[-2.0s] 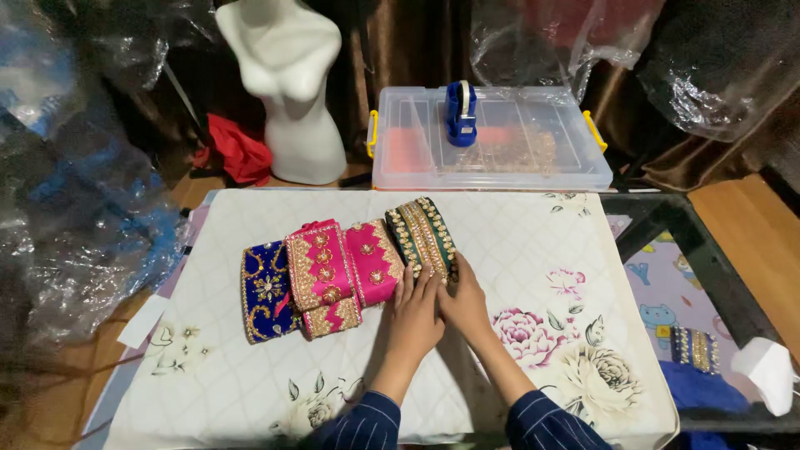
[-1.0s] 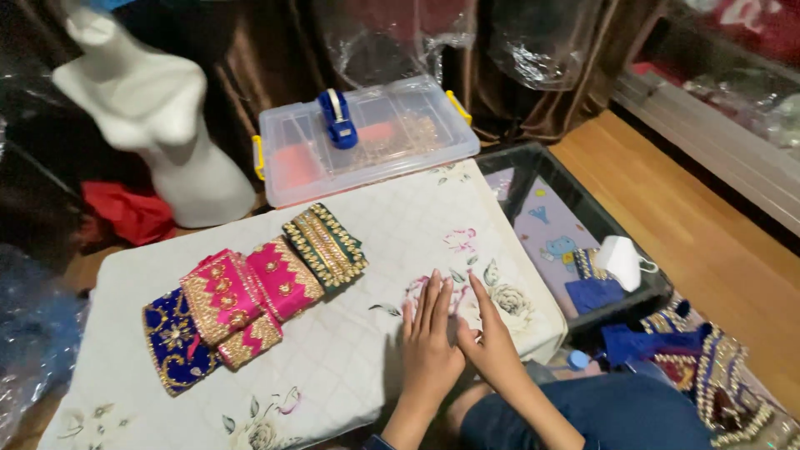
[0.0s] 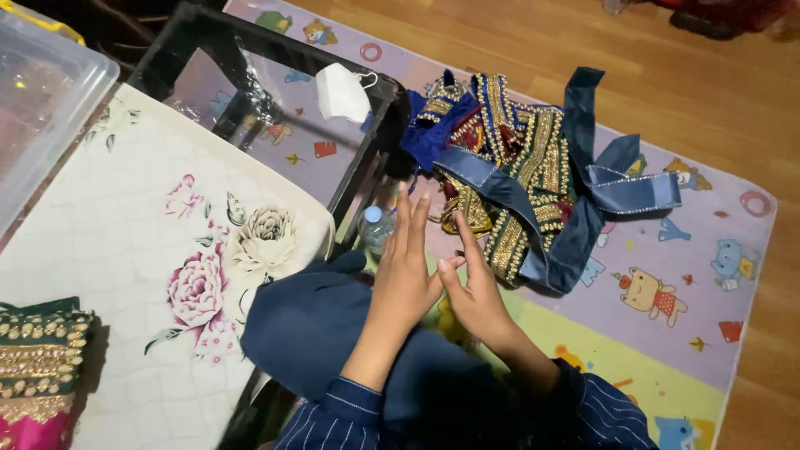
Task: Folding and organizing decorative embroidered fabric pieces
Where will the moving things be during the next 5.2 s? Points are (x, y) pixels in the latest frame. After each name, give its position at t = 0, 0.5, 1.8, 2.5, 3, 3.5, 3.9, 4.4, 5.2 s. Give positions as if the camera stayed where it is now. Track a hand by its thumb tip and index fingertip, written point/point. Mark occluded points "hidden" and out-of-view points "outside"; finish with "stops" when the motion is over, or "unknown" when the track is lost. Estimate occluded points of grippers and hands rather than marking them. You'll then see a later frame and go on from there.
green sash with gold beaded trim: (530, 188) (530, 188) (607, 235) (608, 267) (616, 298) (603, 281) (597, 279) (611, 263) (621, 251)
left hand: (458, 260)/(426, 193) (540, 267)/(545, 205) (536, 319)/(533, 287) (563, 282)/(537, 284) (611, 303)/(602, 311) (592, 277)/(560, 274) (589, 270)/(551, 276) (579, 269)/(558, 273) (595, 254)/(582, 253)
right hand: (443, 263)/(458, 215) (518, 290)/(534, 237) (540, 310)/(557, 318) (531, 359)/(534, 358) (622, 314)/(610, 318) (585, 325)/(573, 320) (486, 329)/(510, 319) (504, 303)/(532, 295) (571, 322)/(577, 304)

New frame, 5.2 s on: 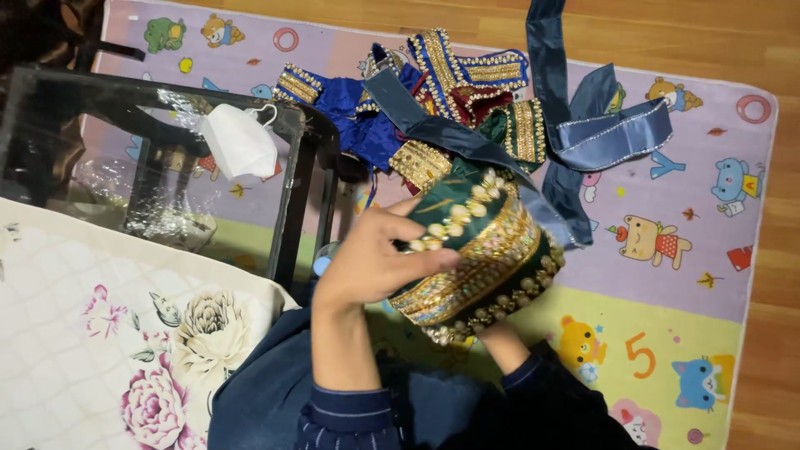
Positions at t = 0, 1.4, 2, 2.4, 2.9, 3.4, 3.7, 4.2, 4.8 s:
green sash with gold beaded trim: (478, 250) (342, 285) (94, 363) (52, 407) (55, 421) (22, 440) outside outside (33, 401)
left hand: (454, 265)/(443, 267) (284, 382)/(274, 361) outside/(60, 449) (62, 444)/(72, 435) outside/(42, 443) outside/(28, 446) outside outside (69, 419)/(101, 392)
right hand: (492, 272)/(493, 245) (403, 280)/(363, 233) (158, 330)/(137, 308) (71, 367)/(51, 307) (87, 384)/(78, 340) outside (22, 426)/(15, 397) outside outside

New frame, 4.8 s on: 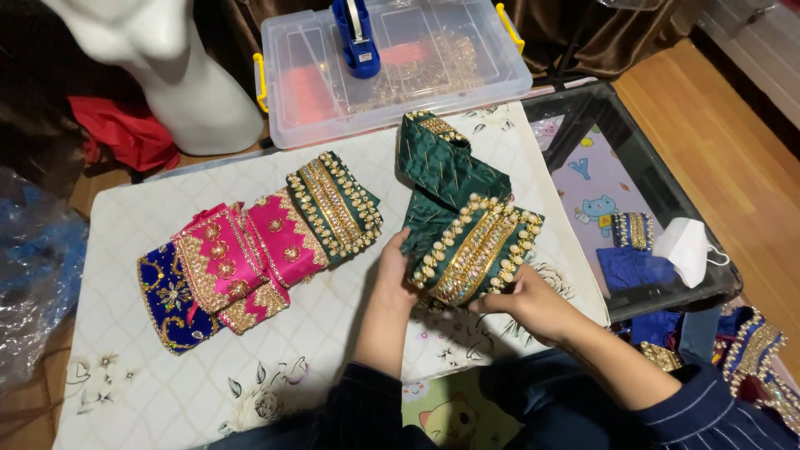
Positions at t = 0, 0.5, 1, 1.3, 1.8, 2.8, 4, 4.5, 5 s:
green sash with gold beaded trim: (465, 222) (451, 238) (453, 251) (457, 239) (458, 230) (463, 206) (470, 205) (467, 215) (468, 216)
left hand: (406, 228)/(424, 236) (440, 219)/(445, 143) (426, 234)/(436, 228) (438, 235)/(446, 231) (460, 258)/(445, 261) (444, 256)/(431, 232) (450, 249)/(443, 233) (441, 255)/(428, 209) (438, 275)/(418, 203)
right hand: (455, 301)/(478, 308) (451, 281)/(461, 271) (468, 271)/(470, 285) (467, 260)/(468, 262) (477, 237)/(486, 254) (488, 235)/(493, 202) (499, 250)/(507, 205) (496, 254)/(506, 235) (498, 242)/(518, 202)

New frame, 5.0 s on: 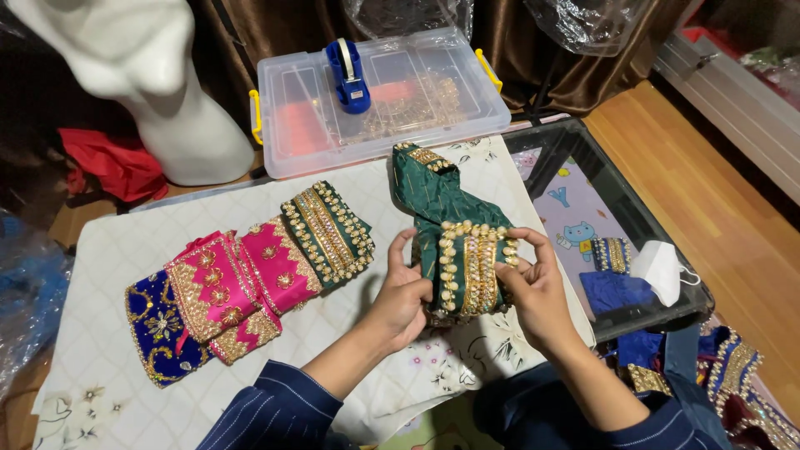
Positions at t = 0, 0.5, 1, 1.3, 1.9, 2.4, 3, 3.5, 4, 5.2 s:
green sash with gold beaded trim: (460, 240) (459, 243) (461, 242) (458, 240) (460, 240) (450, 247) (456, 256) (455, 254) (454, 255) (469, 243)
left hand: (432, 298)/(412, 228) (461, 293)/(422, 214) (457, 308)/(429, 216) (451, 299)/(424, 213) (456, 256)/(446, 243) (453, 264)/(447, 243) (463, 284)/(458, 254) (455, 260)/(460, 247) (456, 261)/(461, 245) (475, 309)/(474, 254)
right hand: (490, 264)/(507, 227) (485, 268)/(483, 242) (487, 255)/(489, 234) (491, 246)/(491, 246) (488, 237)/(485, 272) (470, 266)/(475, 293) (492, 247)/(477, 268) (480, 251)/(472, 263) (477, 251)/(473, 255) (506, 241)/(500, 262)

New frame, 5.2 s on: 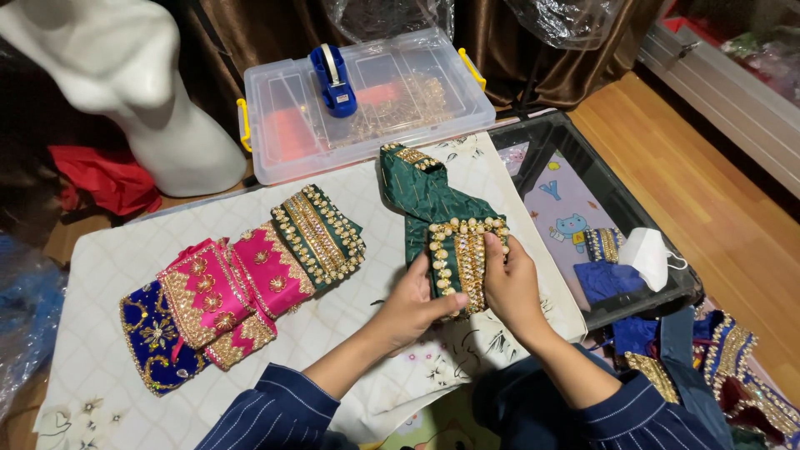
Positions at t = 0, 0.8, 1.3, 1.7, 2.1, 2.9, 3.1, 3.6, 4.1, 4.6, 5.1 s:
green sash with gold beaded trim: (452, 238) (438, 252) (434, 250) (438, 250) (433, 243) (440, 246) (436, 245) (433, 247) (443, 257) (446, 245) (451, 237)
left hand: (461, 303)/(458, 248) (426, 254)/(436, 256) (424, 256)/(429, 252) (432, 256)/(439, 256) (419, 249)/(424, 241) (415, 246)/(420, 239) (412, 247)/(417, 240) (420, 243)/(424, 239) (438, 260)/(440, 260) (463, 285)/(459, 265) (468, 312)/(461, 292)
right hand: (490, 233)/(485, 254) (463, 254)/(455, 267) (461, 259)/(455, 278) (458, 236)/(453, 262) (462, 252)/(452, 286) (433, 290)/(450, 293) (444, 285)/(448, 273) (449, 305)/(452, 297) (471, 269)/(468, 280) (477, 231)/(471, 252) (494, 222)/(486, 242)

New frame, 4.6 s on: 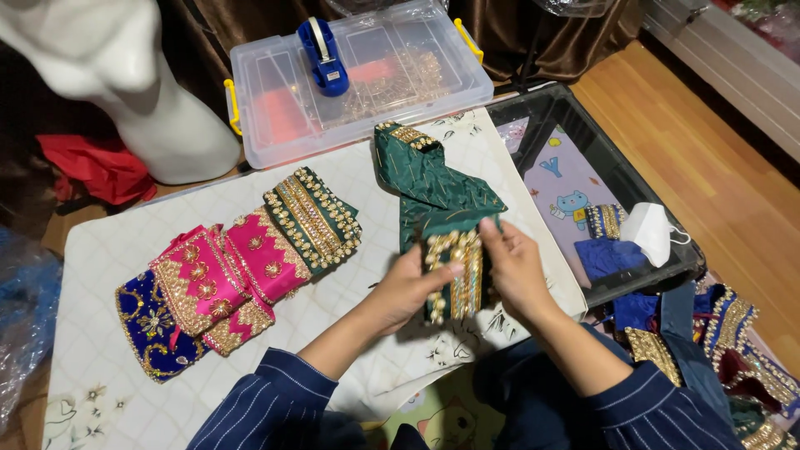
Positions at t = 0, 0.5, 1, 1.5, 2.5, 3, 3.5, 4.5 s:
green sash with gold beaded trim: (445, 229) (450, 221) (446, 231) (435, 229) (443, 238) (436, 228) (431, 229) (440, 247)
left hand: (463, 270)/(459, 249) (469, 296)/(461, 276) (444, 239)/(449, 235) (415, 229)/(426, 218) (437, 244)/(441, 226) (421, 232)/(422, 214) (412, 230)/(415, 209) (411, 230)/(413, 223)
right hand: (477, 214)/(471, 236) (494, 204)/(487, 225) (472, 221)/(472, 229) (471, 234)/(460, 266) (482, 224)/(469, 253) (475, 239)/(462, 272) (445, 271)/(453, 221) (458, 287)/(449, 272)

